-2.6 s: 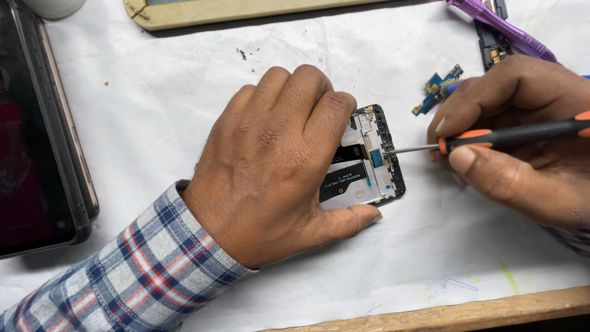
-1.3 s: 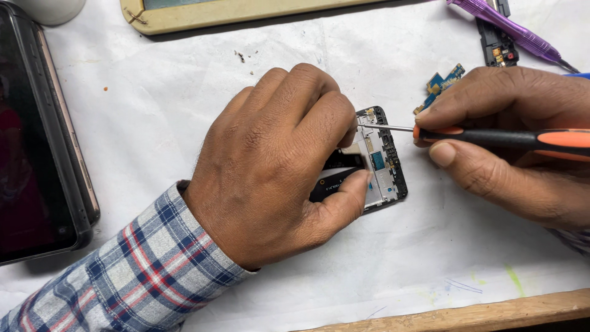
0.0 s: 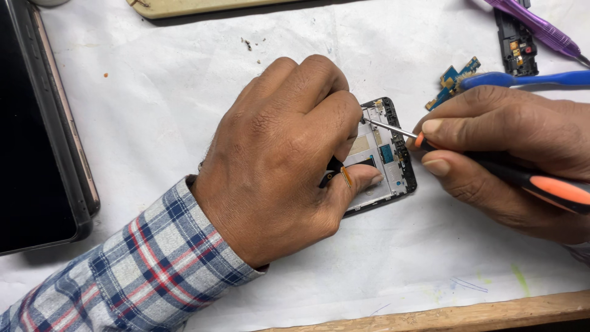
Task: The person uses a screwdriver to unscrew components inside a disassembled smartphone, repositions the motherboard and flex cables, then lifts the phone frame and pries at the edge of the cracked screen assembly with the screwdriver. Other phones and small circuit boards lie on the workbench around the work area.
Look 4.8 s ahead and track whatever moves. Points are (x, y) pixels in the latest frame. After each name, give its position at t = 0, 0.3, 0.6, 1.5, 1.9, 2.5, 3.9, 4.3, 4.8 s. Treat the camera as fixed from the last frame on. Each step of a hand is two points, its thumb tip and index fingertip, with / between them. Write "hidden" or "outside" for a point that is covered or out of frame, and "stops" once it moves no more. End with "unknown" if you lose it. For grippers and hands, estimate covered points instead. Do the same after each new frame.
orange and black screwdriver: (493, 168) (494, 169) (504, 158) (496, 184) (501, 198) (503, 205) (481, 212) (473, 213) (484, 203)
left hand: (375, 184)/(338, 156) (377, 183)/(339, 155) (379, 185)/(340, 154) (358, 159)/(352, 125) (357, 164)/(337, 147) (346, 160)/(341, 138) (365, 163)/(337, 149) (363, 162)/(335, 147) (363, 163)/(325, 156)
right hand: (437, 156)/(439, 137) (436, 156)/(438, 136) (441, 149)/(431, 128) (443, 162)/(439, 139) (434, 190)/(433, 179) (425, 182)/(426, 159) (403, 175)/(410, 145) (401, 182)/(407, 150) (398, 170)/(406, 139)

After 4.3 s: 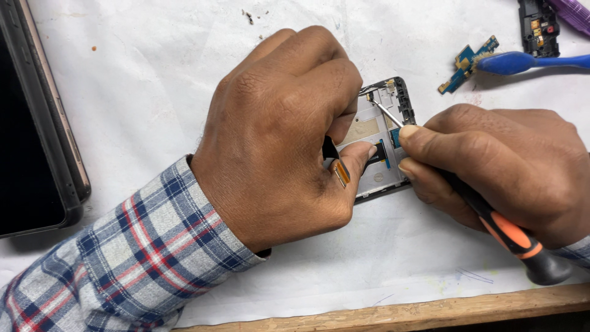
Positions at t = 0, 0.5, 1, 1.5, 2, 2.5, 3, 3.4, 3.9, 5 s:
orange and black screwdriver: (473, 199) (485, 189) (463, 212) (494, 177) (509, 194) (493, 195) (506, 197) (491, 197) (476, 202) (477, 193)
left hand: (364, 148)/(337, 131) (364, 149)/(327, 140) (364, 147)/(330, 134) (361, 142)/(344, 116) (349, 145)/(338, 129) (368, 149)/(341, 130) (362, 146)/(338, 130) (366, 148)/(339, 129) (364, 149)/(336, 134) (351, 146)/(344, 113)
right hand: (402, 169)/(409, 135) (399, 157)/(408, 125) (398, 167)/(406, 138) (427, 157)/(430, 120) (435, 165)/(440, 135) (422, 166)/(426, 131) (433, 165)/(433, 139) (413, 167)/(416, 129) (404, 172)/(409, 138) (405, 156)/(416, 130)

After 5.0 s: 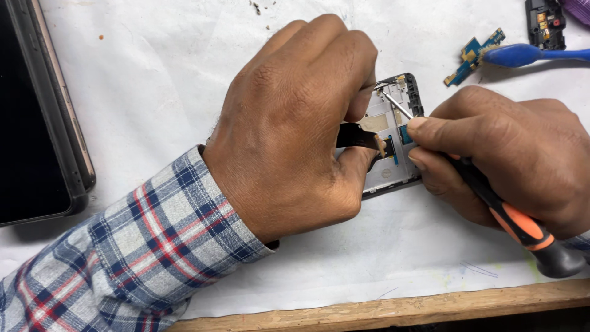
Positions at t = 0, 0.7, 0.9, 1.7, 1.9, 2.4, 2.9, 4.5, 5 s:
orange and black screwdriver: (481, 187) (504, 195) (498, 192) (488, 185) (509, 190) (487, 185) (484, 186) (483, 179) (481, 178)
disassembled smartphone: (376, 136) (373, 134) (373, 135) (376, 137) (385, 138) (385, 132) (384, 131) (325, 151) (325, 151)
left hand: (357, 140)/(352, 106) (381, 139)/(366, 90) (377, 141)/(364, 104) (370, 140)/(349, 122) (358, 139)/(350, 118) (374, 135)/(349, 113) (370, 133)/(351, 107) unknown
right hand: (409, 151)/(421, 124) (427, 160)/(433, 144) (425, 164)/(433, 132) (415, 157)/(419, 127) (434, 160)/(435, 139) (419, 150)/(427, 122) (420, 149)/(431, 116) (420, 142)/(436, 114) (416, 150)/(429, 114)

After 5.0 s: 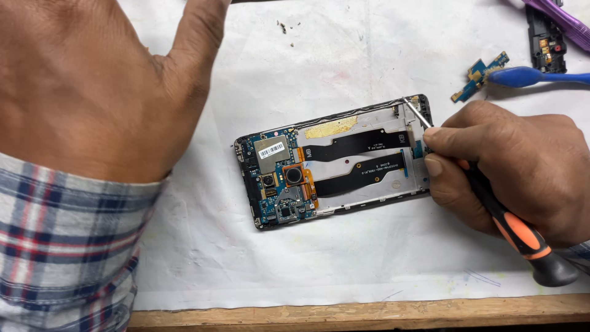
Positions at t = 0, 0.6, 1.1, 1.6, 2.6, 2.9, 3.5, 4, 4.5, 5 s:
orange and black screwdriver: (487, 194) (488, 190) (482, 190) (483, 187) (490, 192) (494, 187) (531, 142) (507, 159) (484, 176) (481, 184)
disassembled smartphone: (334, 161) (334, 161) (361, 155) (360, 155) (360, 155) (360, 155) (365, 154) (384, 156) (398, 177) (399, 184)
left hand: (202, 41)/outside (410, 177)/(344, 70) (407, 198)/(375, 93) unknown
right hand: (423, 164)/(436, 130) (425, 170)/(439, 123) (427, 167)/(426, 128) (428, 158)/(422, 124) (422, 172)/(426, 128) (431, 169)/(436, 123) (492, 141)/(503, 103) (523, 118)/(522, 100) (425, 156)/(437, 119) (420, 162)/(440, 126)

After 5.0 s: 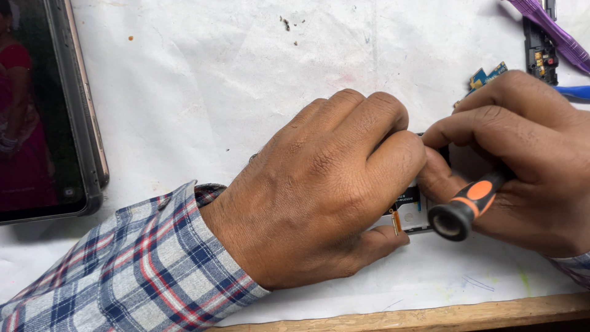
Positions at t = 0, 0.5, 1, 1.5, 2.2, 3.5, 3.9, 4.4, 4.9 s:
orange and black screwdriver: (475, 196) (446, 180) (449, 171) (541, 106) (513, 105) (525, 117) (521, 118) (524, 119) (497, 106)
disassembled smartphone: (408, 198) (425, 212) (421, 209) (418, 188) (366, 194) stops
tiny black and gold phone component: hidden hidden hidden (455, 121) (442, 82) stops
left hand: (402, 243)/(407, 172) (406, 239)/(416, 162) (401, 232)/(406, 164) (401, 235)/(400, 169) (331, 166)/(372, 130) (312, 103)/(350, 85) (313, 103)/(349, 90) (350, 163)/(376, 113) (325, 181)/(377, 118)
right hand: (416, 172)/(437, 139) (420, 147)/(444, 133) (425, 144)/(442, 131) (469, 107)/(472, 134) (486, 83)/(477, 67) (485, 119)/(490, 92) (483, 114)/(489, 97) (484, 109)/(490, 90) (477, 110)/(473, 104)

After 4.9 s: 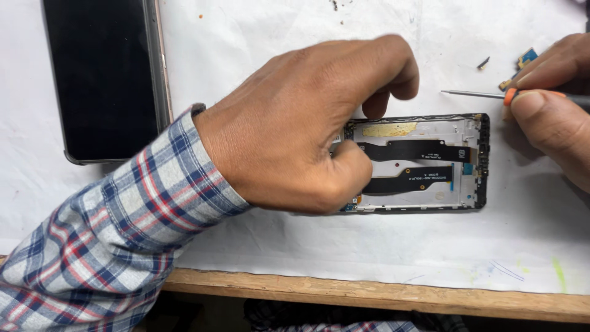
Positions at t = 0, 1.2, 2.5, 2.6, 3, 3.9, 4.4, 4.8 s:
orange and black screwdriver: (544, 96) (572, 85) (570, 113) (570, 117) (538, 114) (523, 117) (515, 118) (515, 119)
disassembled smartphone: (392, 164) (413, 127) (413, 123) (413, 123) (410, 124) (408, 129) stops
left hand: (345, 152)/(401, 93) (351, 170)/(372, 134) (325, 125)/(369, 106) (324, 134)/(372, 118) (313, 148)/(348, 136) (355, 189)/(340, 139) (349, 194)/(336, 142) (351, 195)/(358, 150)
right hand: (519, 99)/(518, 94) outside/(584, 87) outside/(580, 80) outside/(579, 80) outside/(573, 91) outside/(562, 111) outside/(553, 102) outside/(556, 109)

